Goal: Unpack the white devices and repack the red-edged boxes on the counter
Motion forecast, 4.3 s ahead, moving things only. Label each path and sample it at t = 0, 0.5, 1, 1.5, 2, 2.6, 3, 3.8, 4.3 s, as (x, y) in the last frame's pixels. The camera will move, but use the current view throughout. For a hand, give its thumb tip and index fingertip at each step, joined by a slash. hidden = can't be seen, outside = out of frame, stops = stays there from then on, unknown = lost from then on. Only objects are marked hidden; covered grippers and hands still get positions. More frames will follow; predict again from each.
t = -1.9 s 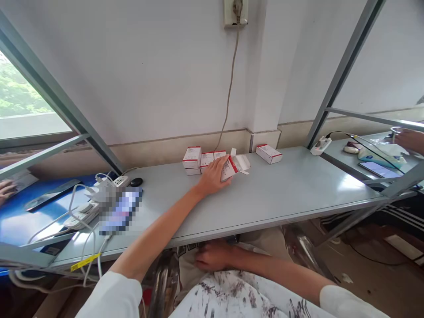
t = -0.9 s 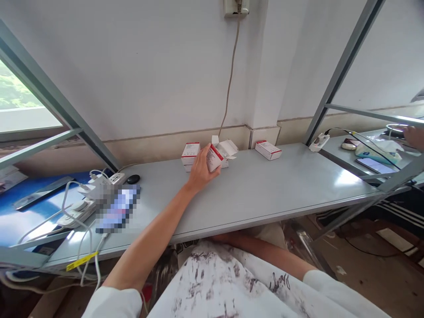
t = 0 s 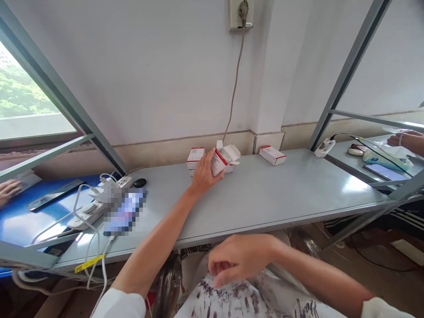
white red-edged cardboard box: (218, 163) (219, 167) (218, 166) (220, 169) (222, 171) (222, 172) (220, 170) (218, 175) (216, 179)
left hand: (225, 170)/(215, 149) (226, 174)/(219, 152) (224, 173)/(220, 153) (227, 178)/(224, 157) (228, 180)/(226, 159) (228, 181)/(226, 160) (224, 180)/(223, 160) (222, 184)/(221, 166) (218, 188)/(221, 171)
right hand: (217, 281)/(217, 277) (233, 160)/(232, 165) (232, 166)/(236, 174) (230, 169)/(227, 168) (230, 170)/(231, 173) (237, 161)/(240, 166) (243, 156)/(243, 162) (239, 160)/(238, 166) (253, 153)/(251, 159)

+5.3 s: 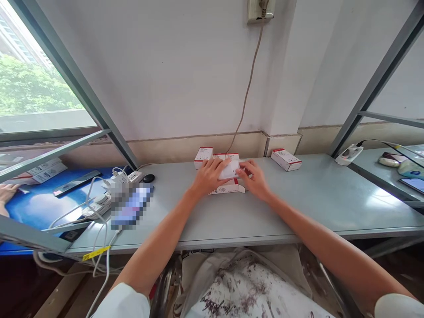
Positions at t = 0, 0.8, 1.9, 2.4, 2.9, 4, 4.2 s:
white device with cable: (228, 169) (228, 168) (254, 153) (242, 158) (227, 167) (216, 162) (217, 162)
translucent plastic bag: (230, 169) (230, 168) (251, 192) (234, 207) stops
left hand: (232, 176)/(230, 160) (233, 179)/(228, 159) (247, 203)/(243, 191) (246, 191)/(241, 172) (234, 178)/(230, 159) (221, 169)/(215, 154) (222, 169)/(215, 157)
right hand: (238, 169)/(237, 168) (241, 167)/(240, 173) (268, 152)/(264, 162) (258, 157)/(254, 168) (242, 164)/(245, 177) unknown

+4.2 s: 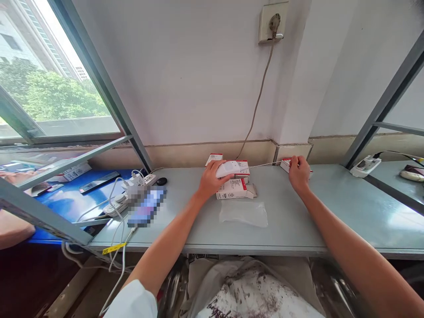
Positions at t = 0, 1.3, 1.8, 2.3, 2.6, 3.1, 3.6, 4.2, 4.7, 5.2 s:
white device with cable: (227, 168) (214, 168) (222, 169) (225, 174) stops
left hand: (231, 174)/(226, 163) (222, 164)/(219, 165) (224, 167)/(221, 165) stops

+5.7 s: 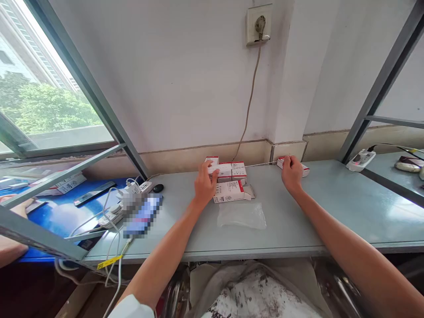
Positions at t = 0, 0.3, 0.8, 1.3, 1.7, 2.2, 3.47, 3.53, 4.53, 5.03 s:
white device with cable: (218, 170) (224, 169) (227, 170) (228, 171) (232, 172) (235, 174) (257, 165) (257, 165) (262, 162) (260, 170)
translucent plastic bag: (241, 216) (241, 216) (241, 216) (241, 216) (241, 216) (241, 216) (241, 216) (241, 216) (247, 184) (237, 178)
left hand: (216, 170)/(212, 163) (223, 173)/(220, 164) (228, 177)/(225, 165) (230, 179)/(226, 167) (234, 180)/(228, 169) (238, 183)/(232, 170) (251, 211)/(248, 193) (252, 217)/(248, 197) (251, 190)/(253, 176) (240, 185)/(239, 169)
right hand: (287, 157)/(286, 165) (294, 155)/(291, 164) (297, 153)/(294, 164) (277, 161)/(276, 165) (255, 173)/(258, 168) (246, 181)/(248, 175) (264, 161)/(263, 161) (264, 161)/(263, 161) (274, 159)/(271, 162) (269, 163)/(266, 167)

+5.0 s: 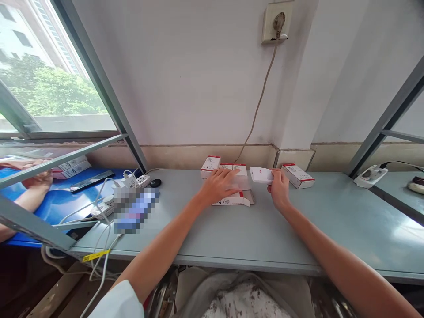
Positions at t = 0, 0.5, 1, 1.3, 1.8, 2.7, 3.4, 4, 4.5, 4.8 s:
white device with cable: (262, 176) (260, 184) (257, 184) (252, 180) (246, 179) (235, 190) (239, 193) (241, 185) (248, 184) (255, 176)
translucent plastic bag: (237, 181) (237, 180) (237, 183) (239, 181) (240, 181) (233, 195) (241, 191) (248, 182) (251, 181) (259, 175)
left hand: (240, 190)/(240, 172) (239, 188)/(237, 171) (240, 190)/(240, 173) (241, 191)/(239, 174) (245, 192)/(241, 171) (236, 170)/(246, 187) (244, 183)/(251, 193) (247, 197)/(241, 175) (247, 198)/(241, 178) (245, 209)/(237, 187)
right hand: (272, 169)/(268, 173) (267, 174)/(260, 176) (265, 174)/(259, 177) (260, 172)/(258, 172) (257, 168)/(259, 173) (246, 182)/(242, 179) (258, 172)/(254, 177) (248, 180)/(244, 182) (259, 172)/(257, 187) (269, 169)/(264, 179)

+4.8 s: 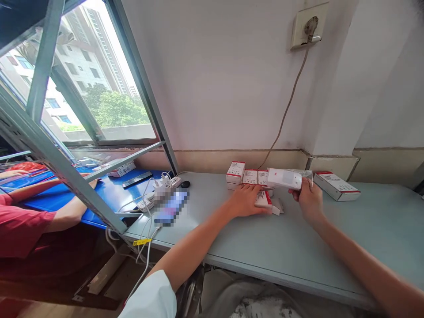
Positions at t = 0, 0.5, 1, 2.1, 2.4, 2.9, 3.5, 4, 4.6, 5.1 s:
white red-edged cardboard box: (259, 199) (260, 186) (264, 189) (261, 194) (263, 196) (268, 197) stops
left hand: (274, 213)/(264, 190) (275, 198)/(262, 176) (275, 202)/(263, 178) (272, 192)/(256, 181) (268, 188)/(256, 179) (270, 191)/(259, 177) (271, 191)/(262, 185) (272, 193)/(263, 185) stops
right hand: (302, 173)/(295, 184) (294, 174)/(292, 184) (280, 184)/(278, 186) (276, 184)/(288, 176) (278, 184)/(279, 184) (282, 185)/(276, 183) (282, 185)/(279, 183) (283, 186)/(284, 180) (283, 186)/(280, 178) (283, 186)/(281, 172)

